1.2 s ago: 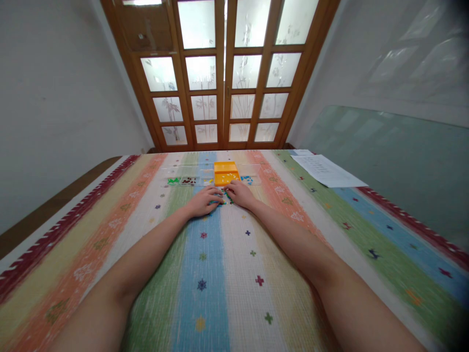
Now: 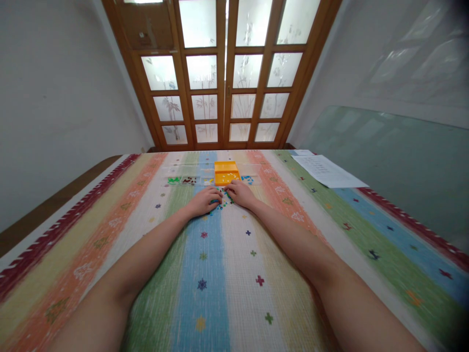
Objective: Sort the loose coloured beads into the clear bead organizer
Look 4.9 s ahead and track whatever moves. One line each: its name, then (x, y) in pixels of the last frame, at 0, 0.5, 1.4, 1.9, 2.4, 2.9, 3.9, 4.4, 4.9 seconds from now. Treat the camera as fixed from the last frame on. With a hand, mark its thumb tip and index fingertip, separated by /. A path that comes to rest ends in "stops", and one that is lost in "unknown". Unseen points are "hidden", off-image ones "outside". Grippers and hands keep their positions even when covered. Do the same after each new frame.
left hand: (219, 204)/(222, 205) (219, 202)/(221, 204) (202, 183)/(204, 181) (202, 184)/(206, 180) (210, 191)/(213, 191) (209, 197)/(209, 199) stops

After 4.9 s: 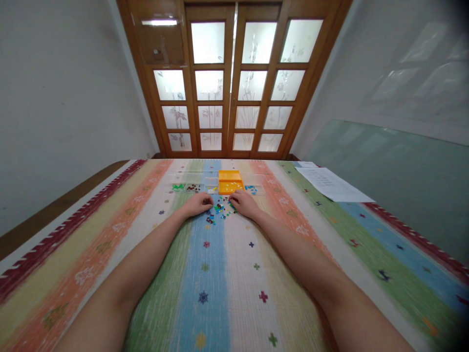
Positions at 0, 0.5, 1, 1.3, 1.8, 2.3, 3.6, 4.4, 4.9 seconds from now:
small green bead: (212, 203) (193, 184) (178, 185) (180, 183) hidden hidden hidden hidden hidden
small blue bead: hidden hidden hidden hidden hidden (220, 211) (252, 185) hidden hidden
left hand: (212, 206)/(213, 206) (194, 185)/(193, 184) (178, 184)/(172, 180) (179, 186)/(179, 180) (199, 192)/(204, 192) (207, 199)/(211, 200) stops
right hand: (231, 200)/(230, 202) (231, 200)/(229, 201) (230, 199)/(228, 200) (223, 206)/(222, 207) (220, 213)/(218, 213) (223, 214)/(221, 213) (256, 184)/(251, 182) (225, 211)/(222, 212) (221, 219)/(219, 220)

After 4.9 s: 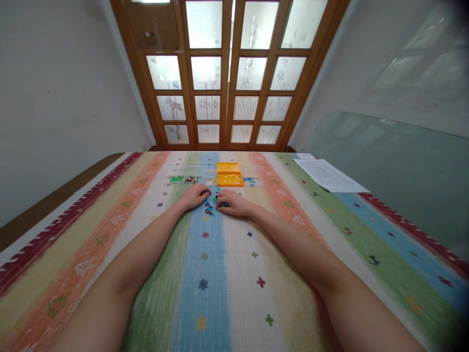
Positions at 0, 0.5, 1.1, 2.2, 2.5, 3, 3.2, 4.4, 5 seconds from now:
small blue bead: (218, 208) (250, 177) hidden hidden hidden hidden hidden hidden hidden
small yellow bead: hidden hidden hidden hidden (223, 201) (207, 182) (204, 182) hidden hidden
left hand: (208, 194)/(211, 196) (215, 200)/(219, 201) (223, 202)/(222, 203) (222, 202)/(223, 202) (224, 203)/(225, 204) (206, 185)/(207, 185) (204, 184)/(204, 183) (206, 184)/(207, 179) (207, 186)/(209, 181)
right hand: (220, 210)/(218, 211) (252, 176)/(251, 176) (238, 185)/(236, 185) (236, 187)/(233, 188) (231, 191)/(230, 192) (222, 203)/(219, 204) (222, 204)/(219, 205) (223, 198)/(223, 200) (235, 187)/(232, 186)

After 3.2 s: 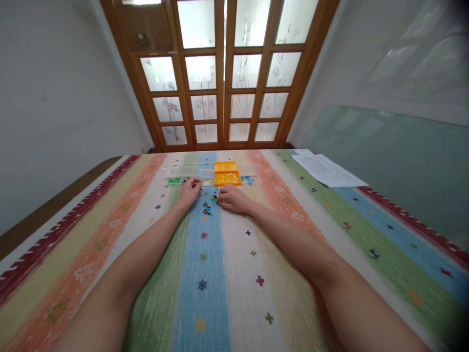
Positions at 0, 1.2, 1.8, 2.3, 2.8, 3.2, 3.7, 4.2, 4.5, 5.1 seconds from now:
small white bead: hidden hidden hidden hidden hidden hidden hidden (224, 193) (229, 184) (230, 179)
right hand: (220, 204)/(217, 205) (221, 198)/(221, 199) (233, 186)/(230, 185) (218, 193)/(216, 187) (224, 191)/(221, 191) (226, 193)/(223, 194) (230, 196)/(226, 196) (226, 193)/(225, 194) (231, 188)/(229, 188) (234, 182)/(230, 180)

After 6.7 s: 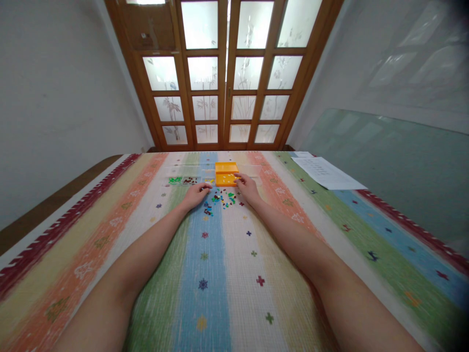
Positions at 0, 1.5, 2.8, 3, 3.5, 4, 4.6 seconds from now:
left hand: (208, 190)/(212, 189) (221, 203)/(222, 203) (208, 186)/(207, 185) (204, 185)/(204, 184) stops
right hand: (238, 181)/(234, 176) (226, 190)/(230, 196) stops

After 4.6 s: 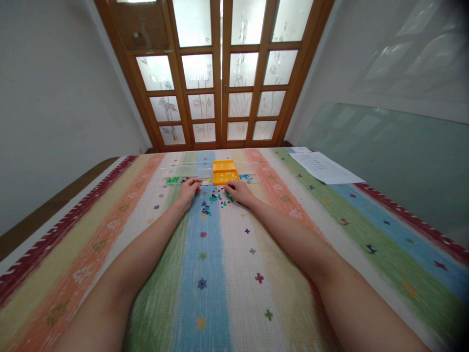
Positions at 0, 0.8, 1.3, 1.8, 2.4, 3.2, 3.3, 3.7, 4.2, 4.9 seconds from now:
small white bead: hidden hidden hidden hidden (221, 193) (230, 179) (230, 179) hidden hidden hidden
right hand: (225, 186)/(230, 193) (230, 199)/(227, 199) (230, 204)/(226, 205) (227, 196)/(227, 196) (224, 197)/(223, 197) (233, 182)/(229, 180) (233, 181)/(229, 180) (234, 182)/(229, 175) (229, 186)/(226, 186) (227, 199)/(225, 201)

